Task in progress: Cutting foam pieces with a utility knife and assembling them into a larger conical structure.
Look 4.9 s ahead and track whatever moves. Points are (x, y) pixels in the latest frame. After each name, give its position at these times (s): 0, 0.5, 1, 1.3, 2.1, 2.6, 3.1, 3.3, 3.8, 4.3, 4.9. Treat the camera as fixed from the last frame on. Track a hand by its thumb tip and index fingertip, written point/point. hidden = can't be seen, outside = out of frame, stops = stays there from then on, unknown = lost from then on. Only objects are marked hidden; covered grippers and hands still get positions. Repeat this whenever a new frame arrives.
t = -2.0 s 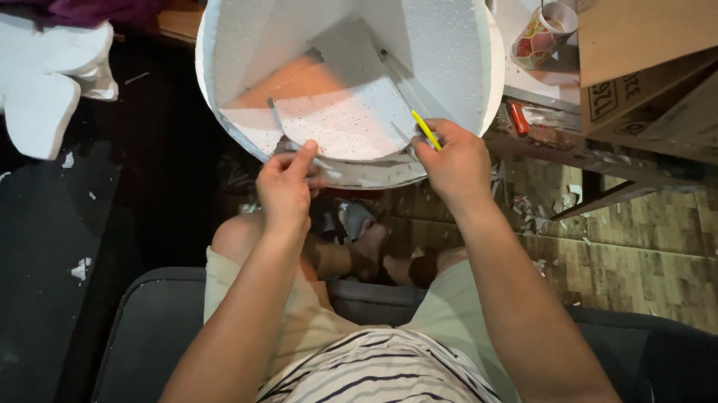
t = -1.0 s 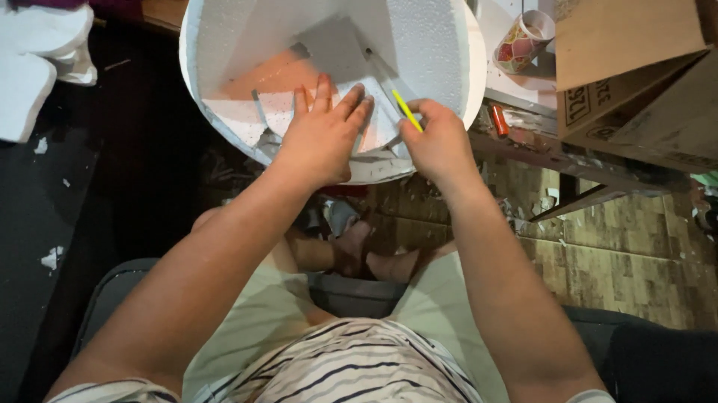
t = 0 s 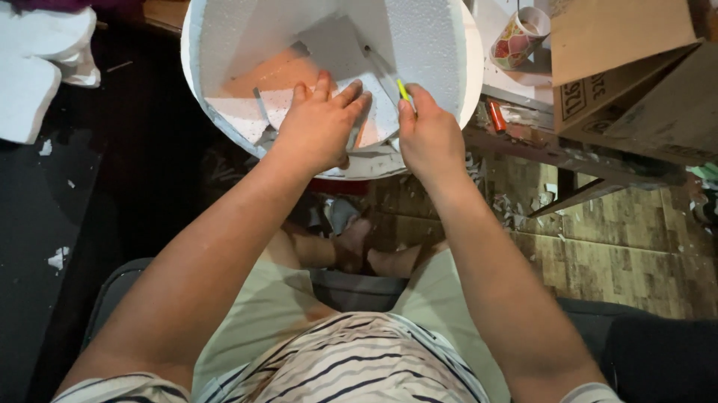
yellow utility knife: (404, 93) (393, 74) (388, 62) (380, 58) (379, 64) (382, 80) (382, 89) (383, 94) (386, 103) (390, 113) (394, 135)
right hand: (407, 106)/(411, 88) (404, 91)/(395, 65) (401, 78)/(389, 56) (394, 69)/(383, 55) (392, 75)/(382, 59) (390, 95)/(383, 80) (390, 102)/(385, 84) (390, 108)/(385, 91) (394, 117)/(388, 98) (400, 130)/(393, 109) (410, 157)/(400, 130)

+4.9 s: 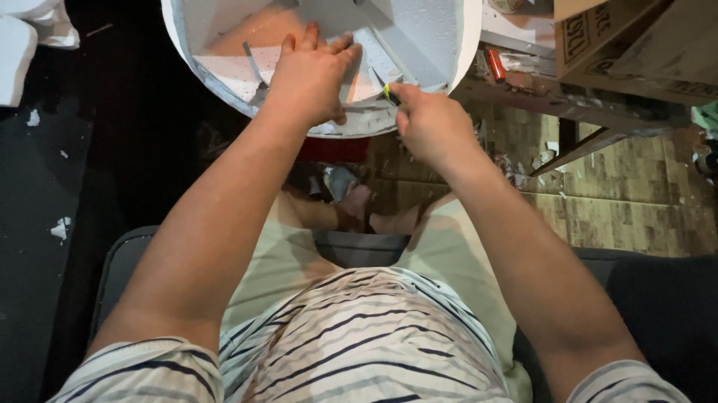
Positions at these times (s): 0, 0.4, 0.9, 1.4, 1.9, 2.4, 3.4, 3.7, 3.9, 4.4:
yellow utility knife: (390, 94) (391, 96) (393, 104) (398, 112) (478, 171) (461, 142) (433, 60) (414, 48) (412, 53) (414, 58)
white foam wedge panel: (315, 62) (314, 61) (318, 62) (321, 61) (322, 53) (318, 39) (298, 0) (287, 6) (265, 10) (265, 8)
left hand: (331, 122)/(353, 45) (332, 123)/(354, 44) (332, 124)/(354, 48) (332, 123)/(354, 51) (330, 115)/(352, 49) (333, 75)/(345, 47) (276, 60)/outside (266, 58)/(265, 2) (255, 47)/outside (255, 43)/outside
right hand: (407, 117)/(396, 90) (407, 121)/(396, 93) (406, 130)/(399, 101) (411, 137)/(404, 110) (478, 199)/(479, 160) (443, 156)/(444, 145) (425, 79)/(433, 84) (416, 60)/(423, 63) (415, 66)/(421, 69) (413, 68)/(423, 66)

